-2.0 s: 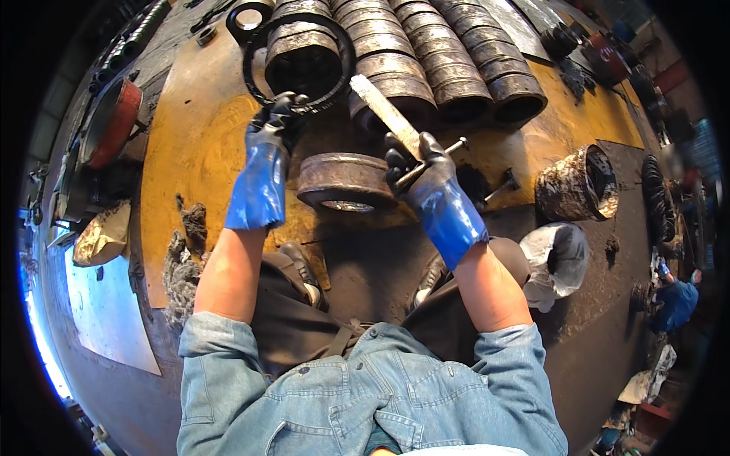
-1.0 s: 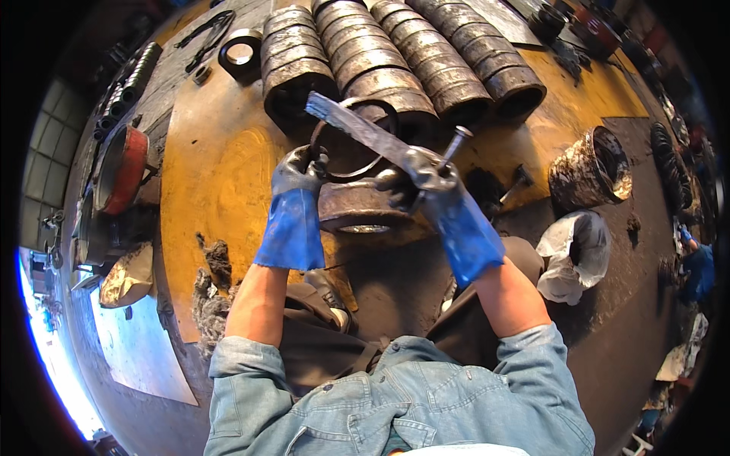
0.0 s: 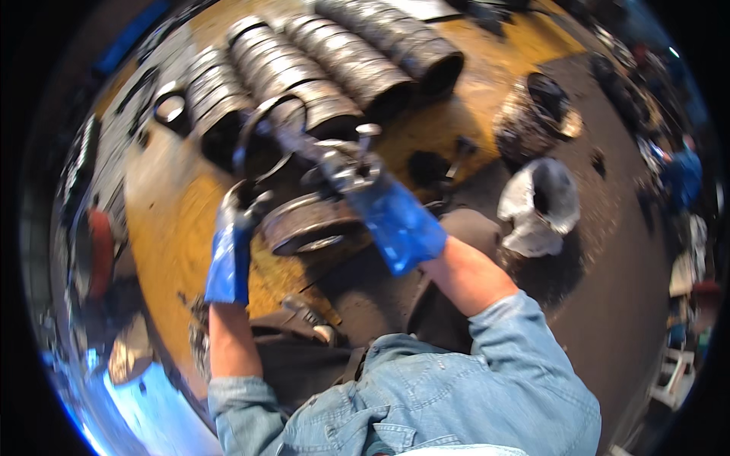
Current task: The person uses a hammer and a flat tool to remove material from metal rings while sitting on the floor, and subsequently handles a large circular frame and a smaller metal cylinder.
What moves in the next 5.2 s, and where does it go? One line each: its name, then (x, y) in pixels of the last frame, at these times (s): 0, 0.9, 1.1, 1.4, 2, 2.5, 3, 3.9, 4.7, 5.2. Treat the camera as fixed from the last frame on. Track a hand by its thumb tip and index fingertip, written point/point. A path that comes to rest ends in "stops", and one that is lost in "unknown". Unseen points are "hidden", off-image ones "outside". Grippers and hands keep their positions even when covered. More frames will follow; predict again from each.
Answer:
thin black metal ring: (271, 140) (273, 168) (258, 173) (257, 175) (224, 151) (208, 149) (206, 136) (201, 144) (207, 135) (193, 140)
flat metal scraper with long bolt: (306, 145) (295, 159) (280, 160) (299, 148) (305, 145) (292, 169) (279, 180) (270, 191) (273, 192) (297, 151)
left hand: (257, 196)/(250, 184) (243, 167)/(235, 167) (230, 174)/(229, 171) (227, 179)/(228, 177) (202, 177)/(202, 172) (194, 180)/(197, 174) (195, 176)/(199, 169) (175, 192)/(187, 177) (179, 189)/(192, 174) (174, 188)/(181, 181)
right hand: (329, 160)/(319, 156) (329, 177)/(314, 167) (328, 183)/(315, 162) (337, 174)/(328, 149) (336, 156)/(334, 161) (320, 174)/(316, 183) (311, 187)/(305, 195) (324, 174)/(326, 181) (319, 172)/(322, 186) (347, 146)/(330, 165)

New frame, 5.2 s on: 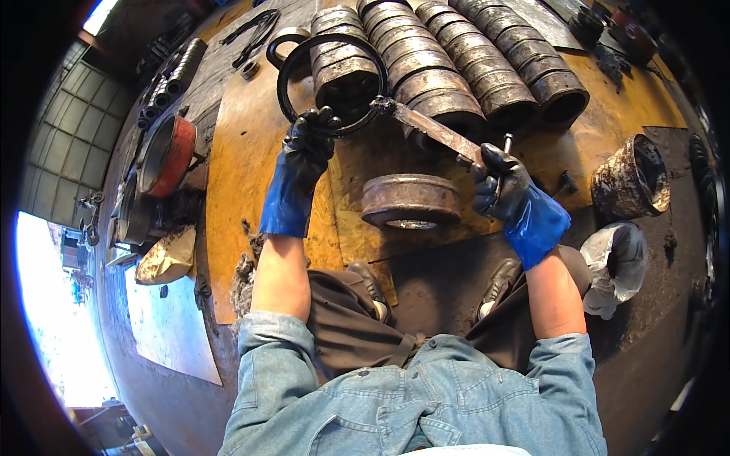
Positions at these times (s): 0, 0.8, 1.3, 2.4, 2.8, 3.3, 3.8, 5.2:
thin black metal ring: (332, 84) (348, 94) (373, 124) (373, 116) (365, 118) (341, 109) (319, 121) (340, 109)
flat metal scraper with long bolt: (439, 132) (450, 125) (462, 124) (471, 132) (481, 108) (518, 146) (490, 201) (631, 270)
left hand: (298, 121)/(307, 117) (311, 123)/(325, 121) (328, 137)/(339, 137) (331, 125)/(341, 126) (333, 131)/(343, 132) (315, 141)/(326, 130) (279, 143)/(290, 131) (321, 145)/(330, 131)
right hand: (486, 146)/(465, 157) (493, 140)/(476, 150) (507, 140)/(492, 144) (514, 145)/(499, 150) (528, 132)/(511, 132) (546, 156)/(535, 162) (505, 197)/(500, 202) (638, 278)/(631, 284)

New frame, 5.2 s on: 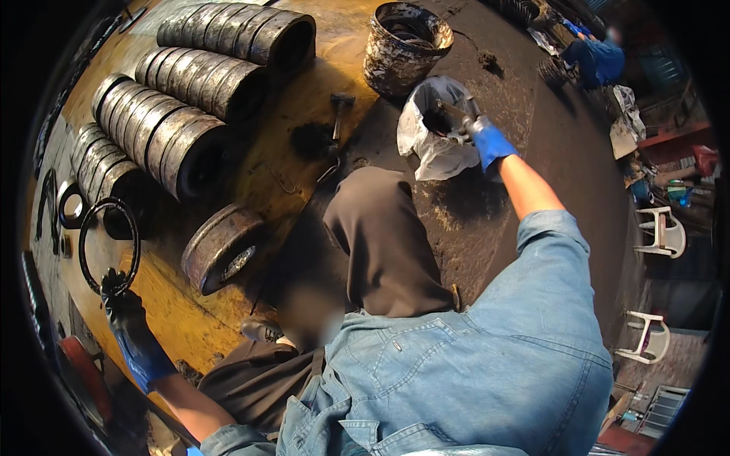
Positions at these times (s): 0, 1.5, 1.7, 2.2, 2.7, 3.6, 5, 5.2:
thin black metal ring: (109, 246) (114, 236) (119, 231) (98, 225) (111, 227) (121, 220) (148, 230) (141, 235)
flat metal scraper with long bolt: (453, 115) (467, 166) (478, 177) (359, 30) (175, 183) (150, 201) (147, 223) (146, 203)
left hand: (122, 286)/(119, 268) (128, 281)/(125, 266) (130, 286)/(128, 270) (104, 271)/(104, 262) (113, 271)/(119, 257) (125, 258)/(131, 247) (135, 251)/(131, 247) (134, 254)/(128, 251)
right hand: (465, 116)/(464, 125) (479, 179)/(470, 177) (489, 189)/(479, 188) (389, 60)/(366, 66) (200, 161)/(189, 182) (183, 168)/(180, 188) (190, 220)/(172, 202) (191, 196)/(182, 189)

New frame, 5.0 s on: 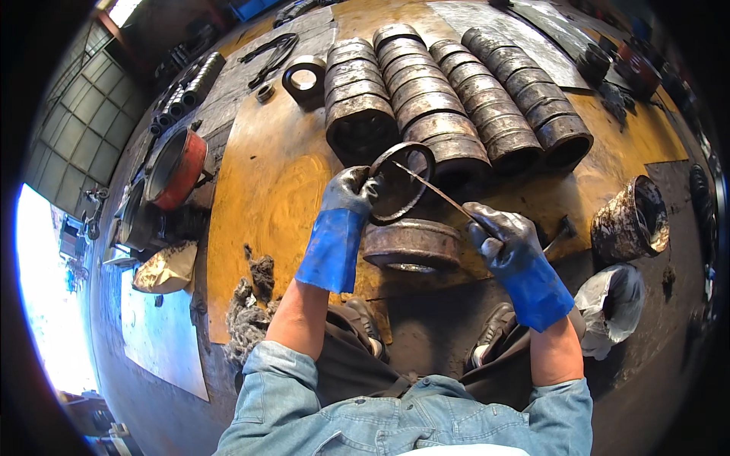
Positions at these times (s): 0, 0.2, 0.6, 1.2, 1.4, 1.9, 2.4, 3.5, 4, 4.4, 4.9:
thin black metal ring: (399, 182) (389, 178) (396, 182) (387, 180) (385, 181) (368, 148) (362, 124) (372, 141) (349, 119) (356, 119) (374, 139)
flat metal scraper with long bolt: (438, 193) (447, 177) (416, 189) (454, 183) (450, 179) (448, 189) (422, 194) (448, 155) (401, 199) (422, 191) (447, 145)
left hand: (374, 182)/(372, 175) (370, 182)/(365, 174) (370, 182)/(371, 175) (363, 178)/(362, 174) (362, 178)/(361, 173) (342, 165)/(342, 158) (339, 161)/(340, 151) (334, 167)/(342, 157) (332, 161)/(339, 153) (333, 164)/(340, 152) (344, 169)/(350, 158)
right hand: (473, 231)/(473, 206) (488, 218)/(483, 204) (467, 226)/(461, 210) (486, 217)/(483, 197) (485, 212)/(483, 196) (474, 203)/(467, 208) (458, 213)/(449, 218) (474, 187)/(468, 183) (443, 218)/(426, 223) (461, 202)/(447, 205) (482, 184)/(474, 180)

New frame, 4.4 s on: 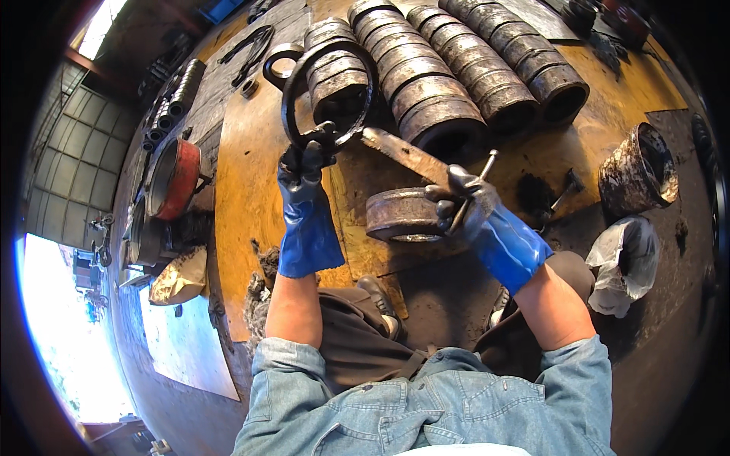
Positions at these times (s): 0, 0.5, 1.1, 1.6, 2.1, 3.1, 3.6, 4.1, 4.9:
thin black metal ring: (330, 96) (351, 112) (345, 105) (311, 101) (320, 106) (361, 111) (410, 140) (441, 151) (353, 99)
flat metal scraper with long bolt: (411, 157) (428, 105) (409, 146) (419, 134) (426, 127) (451, 128) (435, 127) (433, 138) (440, 135)
left hand: (313, 145)/(320, 132) (324, 148)/(331, 136) (326, 150)/(332, 139) (295, 144)/(300, 134) (298, 149)/(306, 140) (323, 150)/(335, 145) (380, 168)/(397, 168) (404, 180)/(398, 159) (342, 135)/(347, 135)
right hand: (453, 164)/(439, 169) (470, 142)/(462, 139) (455, 154)/(446, 153) (466, 150)/(451, 151) (472, 142)/(456, 145) (491, 138)/(478, 139) (484, 140)/(479, 144) (477, 144)/(462, 152) (491, 155)/(475, 156)

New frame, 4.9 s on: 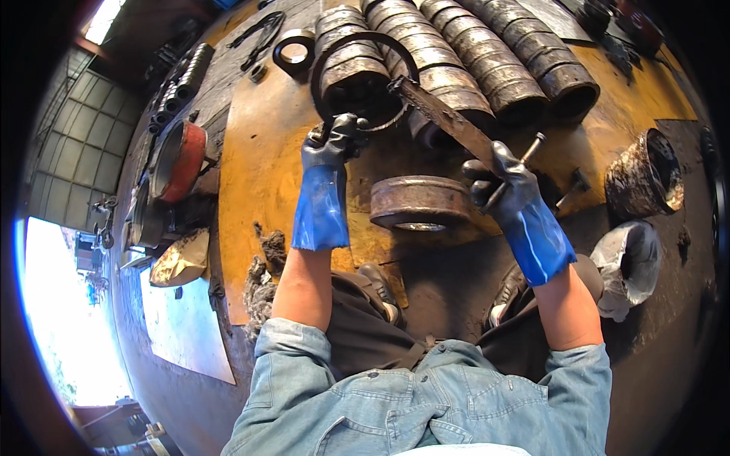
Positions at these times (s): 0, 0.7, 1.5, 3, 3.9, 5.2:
thin black metal ring: (364, 82) (319, 73) (324, 80) (382, 87) (388, 90) (435, 135)
flat metal scraper with long bolt: (451, 122) (416, 145) (428, 143) (470, 117) (479, 118) (477, 119)
left hand: (352, 118)/(357, 118) (335, 120)/(333, 110) (335, 122)/(338, 114) (370, 134)/(379, 129) (373, 133)/(379, 129) (404, 159)/(409, 159)
right hand: (501, 145)/(485, 145) (471, 158)/(447, 164) (481, 159)/(454, 169) (517, 146)/(494, 147) (527, 147)/(504, 147) (515, 140)/(495, 143)

